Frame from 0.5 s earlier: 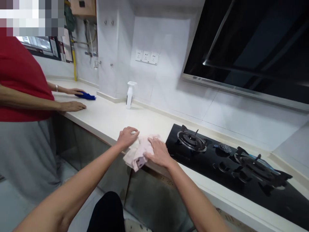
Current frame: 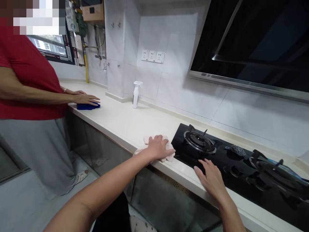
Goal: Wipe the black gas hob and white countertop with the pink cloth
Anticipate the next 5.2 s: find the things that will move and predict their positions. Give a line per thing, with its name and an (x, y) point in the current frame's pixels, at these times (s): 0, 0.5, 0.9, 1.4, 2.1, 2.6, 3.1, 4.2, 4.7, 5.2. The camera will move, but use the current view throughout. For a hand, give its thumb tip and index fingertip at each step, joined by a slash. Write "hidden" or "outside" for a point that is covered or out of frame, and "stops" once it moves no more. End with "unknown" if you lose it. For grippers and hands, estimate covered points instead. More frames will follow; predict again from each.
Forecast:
pink cloth: (157, 149) (162, 157) (121, 131) (145, 147) (182, 175) (137, 147) (116, 133) (121, 127) (121, 120) (128, 113)
left hand: (175, 149)/(168, 142) (176, 160)/(174, 148) (125, 128)/(123, 124) (152, 147)/(149, 145) (188, 193)/(193, 173) (134, 159)/(140, 144) (110, 140)/(117, 124) (117, 127)/(119, 121) (124, 119)/(121, 117) (134, 111)/(128, 111)
right hand: (197, 166)/(199, 160) (197, 169)/(198, 162) (196, 169)/(198, 162) (195, 168)/(197, 161) (200, 166)/(197, 162) (199, 168)/(197, 163) (198, 168)/(197, 162) (198, 169)/(197, 162) (200, 175)/(199, 166) unknown

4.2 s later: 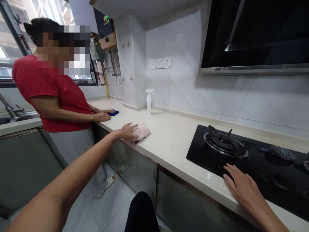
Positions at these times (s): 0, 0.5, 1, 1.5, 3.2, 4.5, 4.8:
pink cloth: (138, 134) (138, 127) (144, 120) (193, 125) (155, 125) (157, 122) (184, 126)
left hand: (135, 134)/(136, 129) (140, 127)/(138, 124) (148, 118)/(143, 118) (196, 125)/(195, 125) (159, 122)/(157, 121) (161, 119)/(158, 118) (187, 120)/(186, 122)
right hand: (227, 176)/(224, 169) (230, 185)/(227, 173) unknown

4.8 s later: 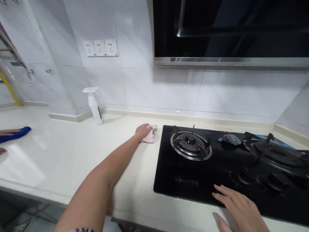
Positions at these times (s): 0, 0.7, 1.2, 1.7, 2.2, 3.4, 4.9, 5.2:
pink cloth: (149, 133) (168, 132) (165, 145) (163, 171) (197, 180) (223, 183) outside (242, 226)
left hand: (151, 127)/(150, 128) (174, 128)/(173, 126) (174, 140)/(171, 137) (176, 169)/(174, 161) (217, 181)/(210, 170) (125, 173)/(122, 172) (126, 174)/(124, 168) (127, 175)/(124, 169)
right hand: (216, 213)/(212, 196) (215, 211)/(210, 195) (218, 210)/(212, 195) (218, 211)/(210, 192) (221, 210)/(212, 194) (215, 183)/(213, 172) outside (231, 221)/(222, 202)

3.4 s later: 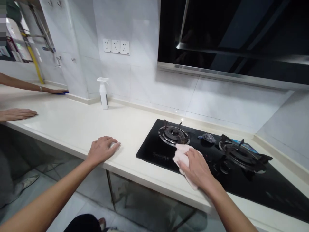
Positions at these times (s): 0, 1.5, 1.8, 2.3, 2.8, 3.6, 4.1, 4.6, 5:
pink cloth: (186, 162) (261, 200) (188, 184) (126, 163) (217, 193) (191, 146) (188, 152) (188, 171) (231, 187)
right hand: (180, 161)/(183, 155) (246, 186)/(255, 183) (181, 180)/(181, 172) (114, 165)/(119, 155) (215, 187)/(214, 180) (192, 141)/(196, 143) (184, 151)/(188, 150) (192, 168)/(195, 171) (242, 185)/(243, 190)

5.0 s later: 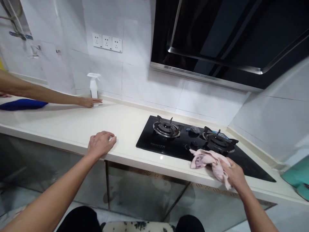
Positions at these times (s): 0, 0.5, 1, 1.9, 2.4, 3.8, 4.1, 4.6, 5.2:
pink cloth: (212, 164) (222, 148) (217, 150) (205, 153) (205, 159) (171, 136) (172, 138) (208, 161) (226, 163)
right hand: (219, 160)/(220, 164) (225, 142)/(227, 140) unknown

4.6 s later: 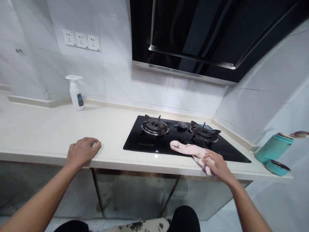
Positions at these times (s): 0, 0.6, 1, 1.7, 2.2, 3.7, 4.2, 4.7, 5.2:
pink cloth: (196, 154) (211, 153) (168, 152) (220, 151) (238, 156) (167, 150) (145, 156) (140, 155) (135, 155)
left hand: (99, 143)/(98, 144) (100, 143)/(99, 144) (101, 141)/(97, 143) (99, 141)/(97, 142) (99, 141)/(96, 143) (100, 145)/(101, 145) (101, 145)/(101, 146) (99, 145)/(99, 146) (118, 146)/(118, 139)
right hand: (205, 159)/(204, 160) (204, 149)/(210, 152) (153, 159)/(163, 155) (217, 147)/(218, 146) (237, 156)/(235, 151) (160, 137)/(167, 134) (140, 151)/(143, 146) unknown

